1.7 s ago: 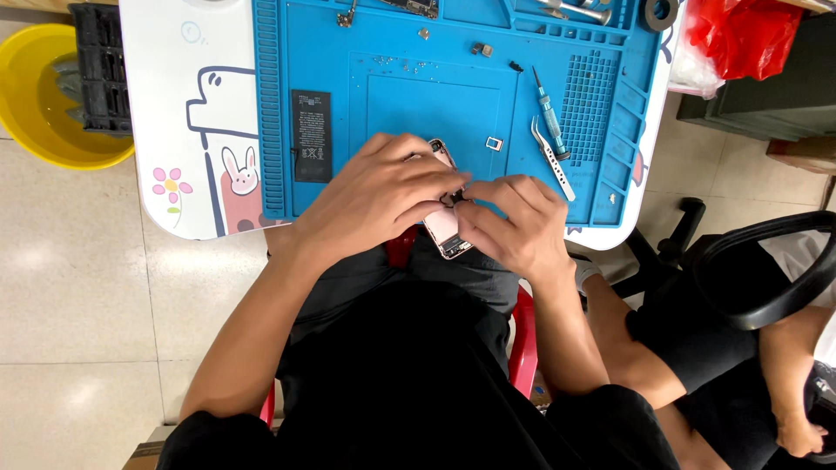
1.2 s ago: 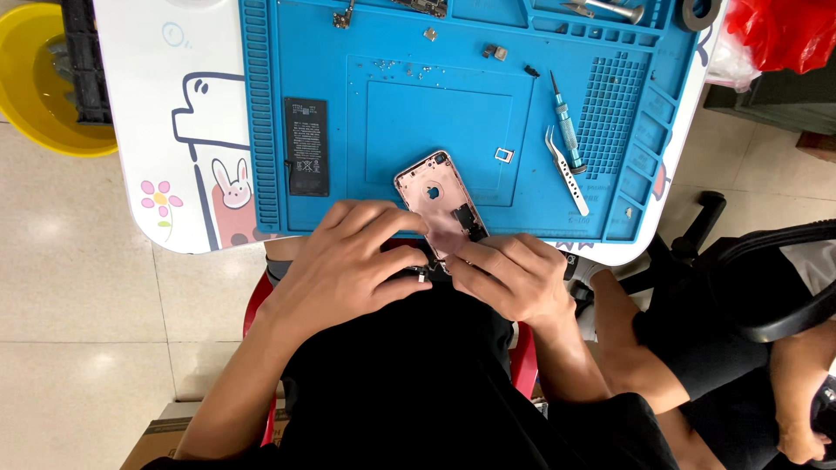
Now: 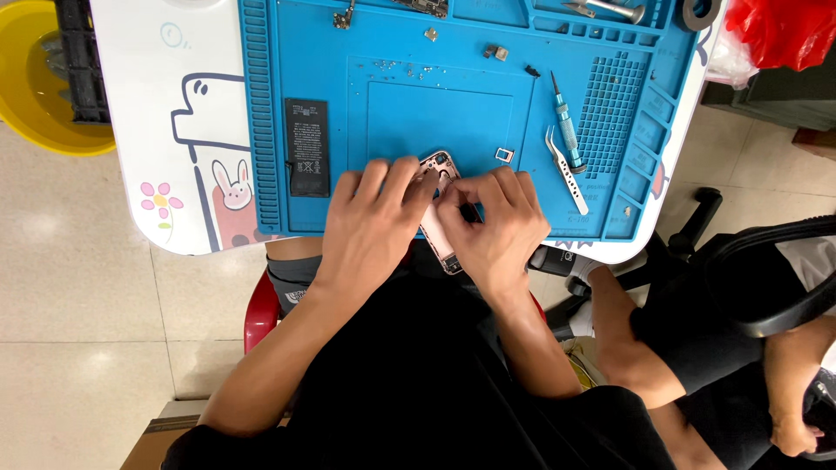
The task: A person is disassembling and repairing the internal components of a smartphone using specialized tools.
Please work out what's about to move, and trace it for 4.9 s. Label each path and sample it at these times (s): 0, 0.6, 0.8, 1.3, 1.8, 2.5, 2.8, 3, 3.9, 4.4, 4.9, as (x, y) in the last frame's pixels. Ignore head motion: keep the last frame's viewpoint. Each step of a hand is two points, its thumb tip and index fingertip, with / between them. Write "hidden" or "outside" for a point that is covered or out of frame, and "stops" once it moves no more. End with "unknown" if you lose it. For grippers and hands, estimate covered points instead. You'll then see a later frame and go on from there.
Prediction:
small black flex cable: (438, 184) (438, 184) (435, 183) (434, 183) (434, 174) (465, 278) (475, 364) (478, 385) (447, 199) (438, 194) (438, 192)
left hand: (417, 176)/(429, 178) (435, 185)/(428, 181) (432, 180)/(425, 178) (431, 174)/(433, 176) (432, 179)/(436, 185) (466, 276)/(467, 279) (467, 362)/(468, 371) (461, 400)/(469, 393) (435, 192)/(430, 201) (433, 195)/(431, 191) (408, 191)/(414, 198)
right hand: (463, 189)/(462, 198) (456, 190)/(458, 199) (455, 190)/(457, 198) (452, 189)/(450, 195) (452, 189)/(451, 194) (497, 266)/(483, 278) (499, 335)/(497, 362) (503, 352)/(503, 386) (460, 198)/(460, 206) (456, 194)/(456, 204) (459, 189)/(456, 199)

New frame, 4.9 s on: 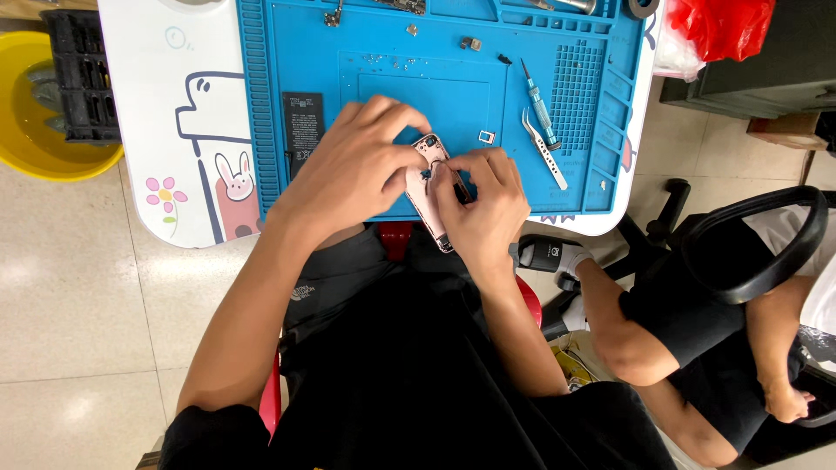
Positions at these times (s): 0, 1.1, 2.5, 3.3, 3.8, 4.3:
left hand: (404, 169)/(410, 175) (426, 137)/(417, 158) (428, 136)/(425, 157) (424, 153)/(431, 156) (406, 157)/(417, 162) (406, 153)/(410, 153)
right hand: (451, 162)/(449, 172) (446, 162)/(447, 168) (450, 164)/(452, 173) (444, 173)/(446, 169) (441, 171)/(441, 165) (431, 166)/(428, 157)

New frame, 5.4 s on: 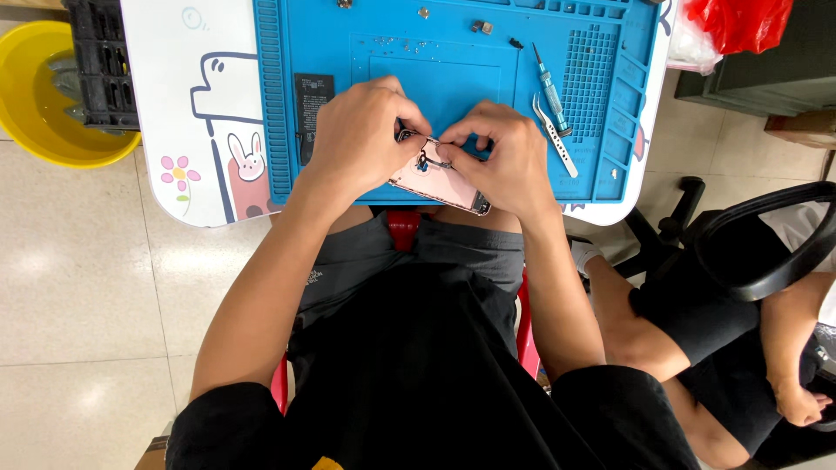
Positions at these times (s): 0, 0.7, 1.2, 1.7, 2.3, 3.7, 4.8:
pink phone rear housing: (440, 174) (439, 175) (439, 176) (436, 176) (432, 177) (456, 178) (453, 185)
small black flex cable: (428, 154) (431, 154) (431, 156) (434, 152) (433, 154) (454, 146) (450, 148)
left hand: (422, 132)/(426, 139) (423, 130)/(427, 139) (423, 129)/(427, 140) (421, 133)/(426, 139) (400, 128)/(401, 152) (429, 143)/(428, 140) (428, 147)/(423, 148)
right hand: (444, 146)/(443, 146) (442, 145)/(443, 148) (444, 144)/(441, 148) (447, 154)/(443, 148) (450, 149)/(459, 156) (569, 153)/(574, 150) (560, 160)/(570, 155)

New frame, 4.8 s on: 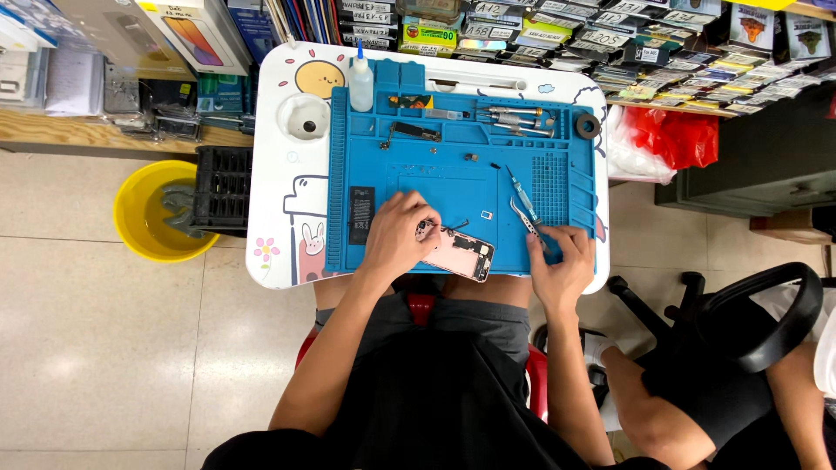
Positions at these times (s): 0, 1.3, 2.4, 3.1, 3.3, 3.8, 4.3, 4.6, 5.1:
light blue precision screwdriver: (524, 197) (581, 209) (535, 159) (538, 161) (537, 161) (534, 169) (465, 184) (465, 189) (467, 193)
left hand: (436, 228)/(432, 228) (434, 226)/(433, 228) (435, 227)/(432, 226) (433, 226)/(436, 225) (432, 227)/(437, 226) (435, 215)/(437, 208) (425, 208)/(418, 191) (419, 206)/(413, 192) (417, 204)/(414, 197)
right hand: (533, 235)/(540, 232) (594, 212)/(593, 211) (548, 153)/(544, 154) (550, 155)/(546, 156) (551, 157)/(546, 156) (550, 166)/(543, 165) (479, 176)/(474, 174) (478, 182)/(474, 179) (477, 186)/(474, 180)

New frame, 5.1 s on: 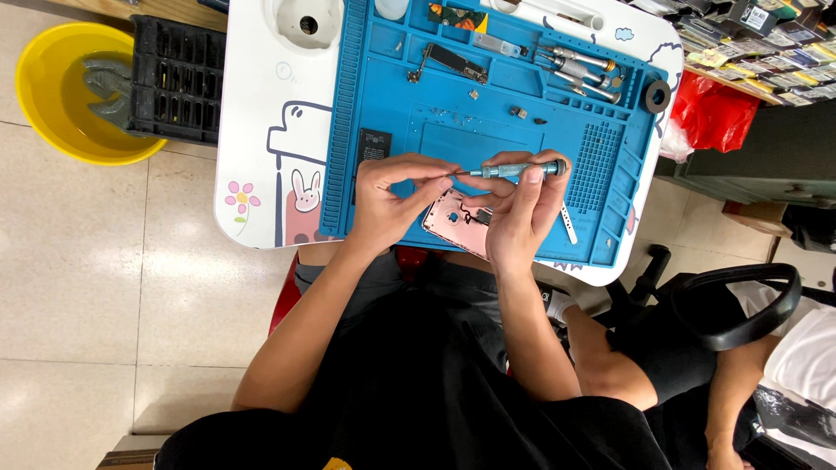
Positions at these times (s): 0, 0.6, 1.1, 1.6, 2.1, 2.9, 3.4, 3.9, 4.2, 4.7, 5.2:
pink phone rear housing: (461, 222) (461, 222) (461, 222) (461, 222) (471, 232) (476, 232) (481, 229) (481, 229) (484, 230) (494, 230) (494, 230)
small black flex cable: (464, 209) (464, 209) (464, 209) (464, 209) hidden hidden (464, 223) (461, 220) (461, 221) (485, 259) (504, 249)
light blue precision screwdriver: (515, 170) (519, 175) (522, 181) (527, 213) (526, 240) (527, 246) (562, 254) (551, 257) (547, 245) (537, 252) (559, 252)
left hand: (456, 180)/(454, 173) (459, 182)/(458, 176) (460, 185)/(461, 181) (475, 198)/(482, 203) (485, 217)/(481, 225) (483, 231)/(483, 232) (483, 229)/(480, 227) (471, 219)/(468, 222) (473, 222)/(468, 229) (507, 264)/(500, 279) (516, 264)/(532, 265)
right hand: (541, 174)/(534, 161) (543, 178)/(538, 165) (540, 181)/(541, 171) (512, 220)/(531, 205) (518, 238)/(515, 226) (511, 245)/(514, 235) (556, 248)/(557, 242) (543, 251)/(543, 245) (540, 242)/(544, 229) (503, 264)/(496, 253) (522, 248)/(519, 247)

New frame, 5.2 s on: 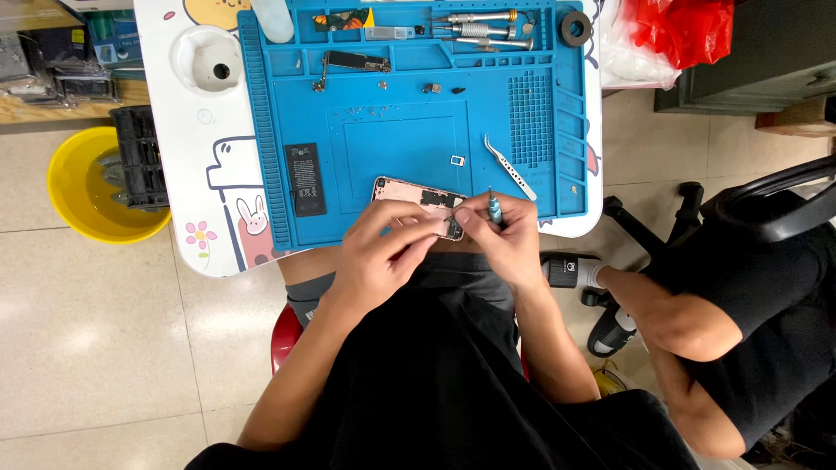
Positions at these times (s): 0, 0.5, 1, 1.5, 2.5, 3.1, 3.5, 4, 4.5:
small black flex cable: (448, 222) (463, 234) (460, 257) (456, 250) (427, 241) (425, 254) stops
light blue precision screwdriver: (495, 210) (517, 236) (518, 264) (509, 255) (486, 241) (459, 284) (457, 290) stops
left hand: (431, 231)/(443, 227) (462, 241)/(461, 231) (457, 263)/(455, 255) (454, 253)/(452, 249) (425, 237)/(422, 238) (421, 257)/(417, 255) (425, 263)/(418, 262) stops
right hand: (458, 216)/(455, 217) (467, 230)/(464, 231) (461, 250)/(459, 251) (458, 247)/(456, 250) (477, 240)/(464, 230) (450, 286)/(459, 274) (450, 289)/(454, 284) stops

